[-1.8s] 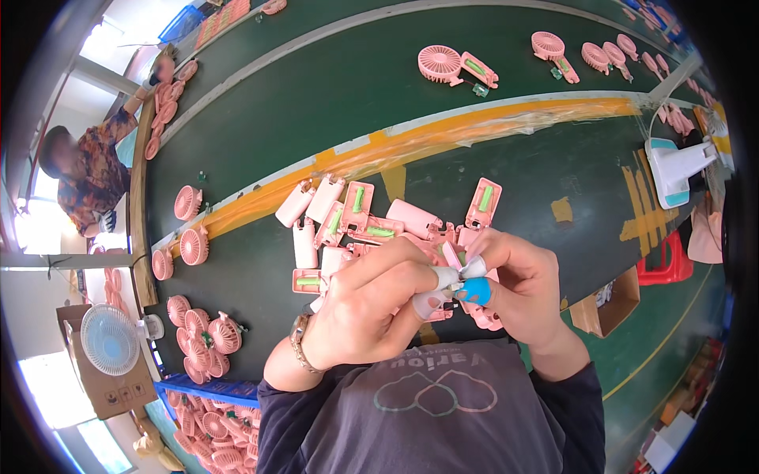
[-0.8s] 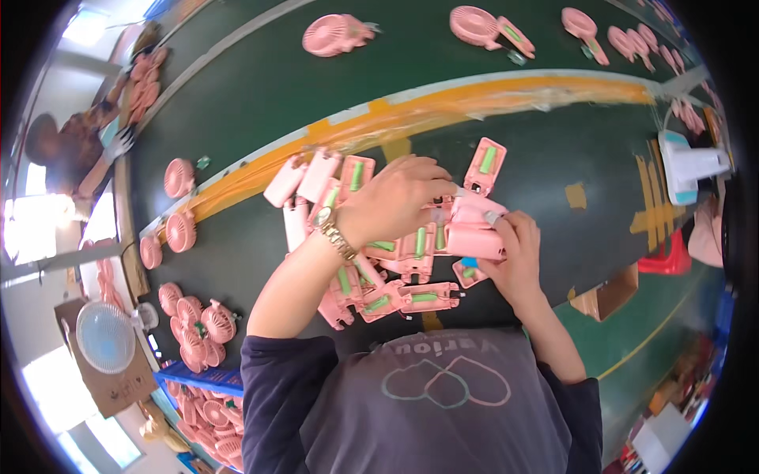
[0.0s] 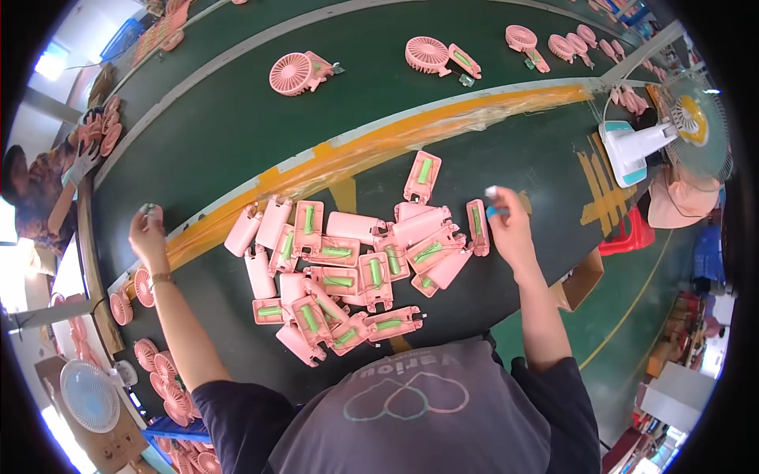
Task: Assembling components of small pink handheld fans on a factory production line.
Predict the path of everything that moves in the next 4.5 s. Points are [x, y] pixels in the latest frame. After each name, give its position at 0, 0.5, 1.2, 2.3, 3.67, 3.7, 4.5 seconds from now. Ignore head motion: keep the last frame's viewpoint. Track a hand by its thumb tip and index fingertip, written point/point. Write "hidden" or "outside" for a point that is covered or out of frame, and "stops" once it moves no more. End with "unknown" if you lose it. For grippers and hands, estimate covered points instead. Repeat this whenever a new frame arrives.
pink fan head: [163, 231] [206, 220] [295, 255] [417, 266] [254, 111] [348, 74] [348, 74]
pink fan head: [145, 286] [145, 286] [145, 286] [145, 286] [145, 286] [145, 286] [186, 218]
pink handle shell with battery: [478, 226] [457, 219] [510, 233] [474, 276] [279, 107] [382, 89] [382, 89]
pink handle shell with battery: [432, 250] [432, 250] [432, 250] [432, 250] [432, 250] [482, 218] [468, 241]
left hand: [152, 211]/[148, 208] [164, 196]/[162, 181] [234, 246]/[225, 220] [426, 310]/[433, 290] [297, 150]/[297, 143] [289, 157]/[289, 150] [165, 232]/[148, 220]
right hand: [489, 207]/[493, 192] [466, 216]/[474, 189] [519, 243]/[521, 226] [466, 302]/[463, 294] [509, 213]/[509, 201] [514, 214]/[512, 204] [492, 220]/[483, 205]

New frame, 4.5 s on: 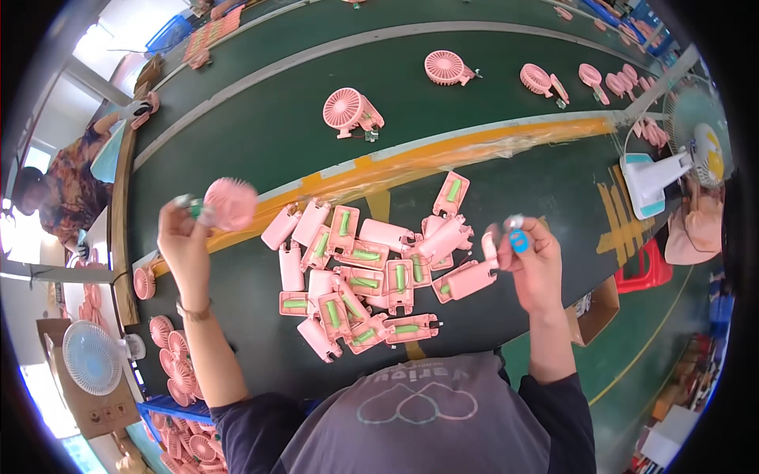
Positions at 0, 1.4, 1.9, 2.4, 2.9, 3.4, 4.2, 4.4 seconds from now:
pink fan head: [230, 204] hidden hidden [400, 321] [303, 110] [415, 113] stops
pink fan head: [144, 282] [144, 282] [144, 282] [144, 282] [144, 282] [144, 282] [212, 209] [348, 257]
pink handle shell with battery: [490, 246] [492, 265] [450, 268] [429, 308] [338, 100] [428, 81] stops
pink handle shell with battery: [451, 194] [451, 194] [451, 194] [451, 194] [463, 193] [512, 222] [512, 228] [494, 259]
left hand: [209, 212]/[194, 199] [434, 309]/[441, 285] [427, 310]/[433, 296] [382, 287]/[392, 277] [346, 138]/[345, 131] [154, 257]/[145, 241] [168, 222]/[160, 205] [307, 239]/[300, 197]
right hand: [512, 236]/[505, 223] [469, 303]/[472, 297] [453, 303]/[460, 293] [435, 272]/[431, 261] [487, 213]/[477, 204] [528, 203]/[525, 199] [519, 229]/[518, 221] [508, 258]/[504, 246]

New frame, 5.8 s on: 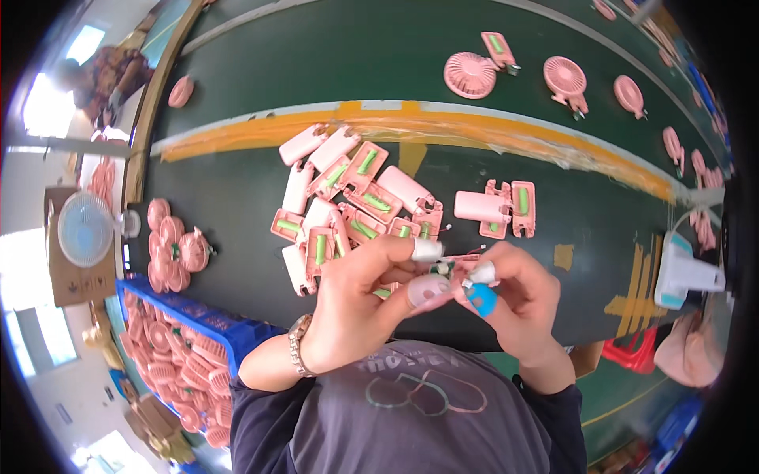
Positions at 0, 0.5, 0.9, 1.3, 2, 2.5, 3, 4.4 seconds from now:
pink fan head: hidden hidden hidden [244, 451] [452, 2] stops
pink fan head: hidden [180, 94] [180, 94] [180, 94] [180, 94] [202, 76] [227, 131] hidden
pink handle shell with battery: [463, 261] [395, 303] [320, 375] [310, 397] [463, 37] stops
pink handle shell with battery: [523, 207] [523, 207] [523, 207] [523, 207] [535, 217] [571, 245] [560, 248] [426, 301]
left hand: [429, 288]/[432, 259] [383, 321]/[386, 306] [312, 361]/[310, 371] [305, 345]/[301, 345] [359, 66]/[362, 58] [231, 83]/[203, 79] [261, 158]/[255, 117] [341, 289]/[346, 263]
right hand: [466, 293]/[471, 271] [426, 313]/[438, 303] [399, 346]/[388, 356] [353, 333]/[361, 320] [541, 241]/[540, 225] [592, 247]/[590, 238] [581, 232]/[581, 228] [388, 304]/[399, 299]

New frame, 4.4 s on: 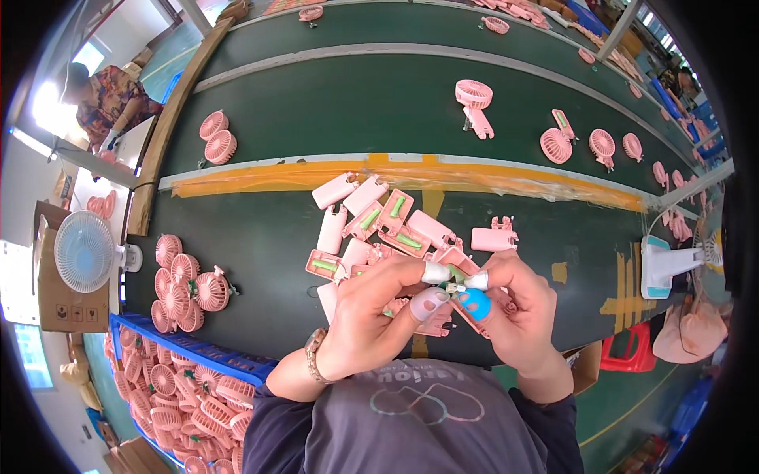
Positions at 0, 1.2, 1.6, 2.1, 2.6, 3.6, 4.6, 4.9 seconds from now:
pink fan head: hidden [415, 205] [549, 116] stops
pink fan head: [219, 147] [219, 147] [219, 147] [219, 147] [219, 147] [219, 147] [454, 325] [467, 240]
pink handle shell with battery: [472, 310] [443, 184] [562, 140] stops
pink handle shell with battery: [492, 239] [492, 239] [488, 238] [546, 256] [536, 268] [496, 273] [485, 259] [491, 268]
left hand: [429, 294]/[433, 272] [403, 165]/[411, 154] [401, 136]/[401, 122] [229, 162]/[228, 161] [251, 155]/[246, 143] [292, 185]/[287, 165] [446, 266]/[462, 242] [435, 284]/[449, 240]
right hand: [468, 300]/[477, 293] [487, 215]/[489, 196] [506, 256]/[503, 229] [549, 272]/[564, 261] [544, 267]/[540, 263] [512, 259]/[508, 258] [478, 275]/[479, 263] [486, 287]/[486, 277]

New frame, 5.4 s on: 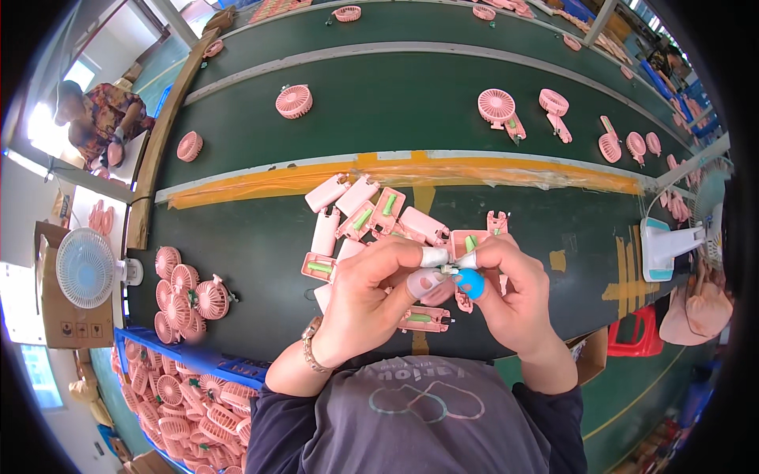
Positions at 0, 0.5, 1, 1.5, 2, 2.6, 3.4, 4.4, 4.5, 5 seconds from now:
pink fan head: [436, 290] [428, 187] [420, 129] [414, 96] [445, 95] stops
pink fan head: [293, 101] [293, 101] [293, 101] [293, 101] [310, 129] [284, 219] [406, 222] [436, 318] [440, 259] [440, 119]
pink handle shell with battery: [470, 246] [446, 257] [437, 256] [442, 101] [552, 121] stops
pink handle shell with battery: [498, 225] [498, 225] [498, 225] [495, 240] [505, 249] [537, 251] [439, 246] [447, 254] [457, 274] [484, 108]
left hand: [428, 274]/[432, 255] [414, 277]/[420, 267] [415, 285]/[425, 276] [439, 123]/[443, 113] [348, 133]/[346, 119] [291, 189]/[277, 179] [389, 273]/[370, 242] [413, 291]/[412, 282] [419, 255]/[419, 250] [365, 97]/[370, 93]
right hand: [463, 280]/[468, 274] [454, 280]/[459, 273] [448, 274]/[459, 271] [510, 224]/[514, 218] [525, 230]/[524, 224] [546, 234]/[543, 236] [431, 282]/[433, 274] [449, 285]/[449, 280] [451, 261]/[449, 246] [492, 303]/[503, 274]

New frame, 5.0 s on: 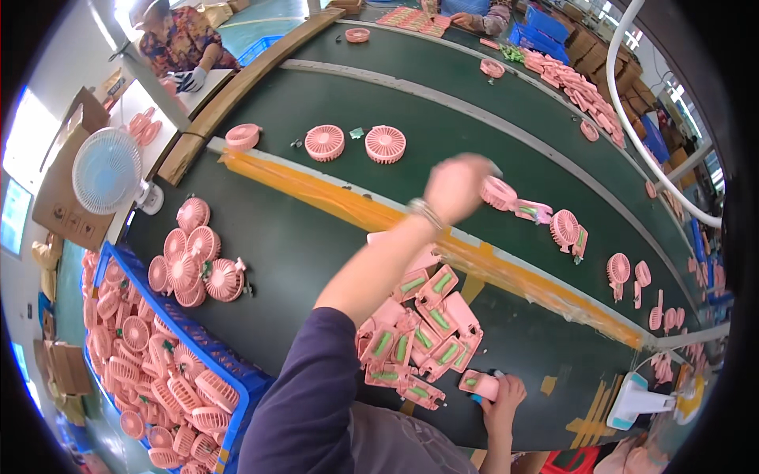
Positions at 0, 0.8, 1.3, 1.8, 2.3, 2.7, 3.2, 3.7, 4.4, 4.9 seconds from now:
pink fan head: [384, 143] [377, 155] [440, 320] [466, 408] [496, 376] [486, 397] [471, 424] [513, 280] [553, 224] [553, 224]
pink fan head: [324, 142] [324, 142] [324, 142] [324, 142] [324, 142] [324, 142] [324, 142] [324, 142] [324, 142] [349, 172]
pink handle shell with battery: [472, 382] [515, 391] [517, 398] [480, 418] [521, 397] [522, 392] [503, 388] [539, 263] [559, 236] [559, 236]
pink handle shell with battery: [487, 386] [504, 346] [504, 346] [504, 346] [504, 346] [504, 346] [504, 346] [504, 346] [512, 358] [501, 368]
left hand: [473, 173]/[478, 170] [372, 130]/[373, 118] [390, 268]/[388, 236] [467, 388]/[488, 373] [488, 407]/[500, 397] [485, 408]/[499, 400] [477, 405]/[490, 401] [532, 241]/[534, 232] [379, 166]/[368, 158] [356, 165]/[348, 148]
right hand: [479, 398]/[501, 378] [533, 396]/[532, 394] [507, 419]/[502, 410] [499, 417]/[499, 407] [507, 413]/[512, 408] [506, 413]/[512, 412] [495, 408]/[502, 403] [534, 343]/[547, 330] [511, 380]/[520, 365] [503, 371]/[506, 365]

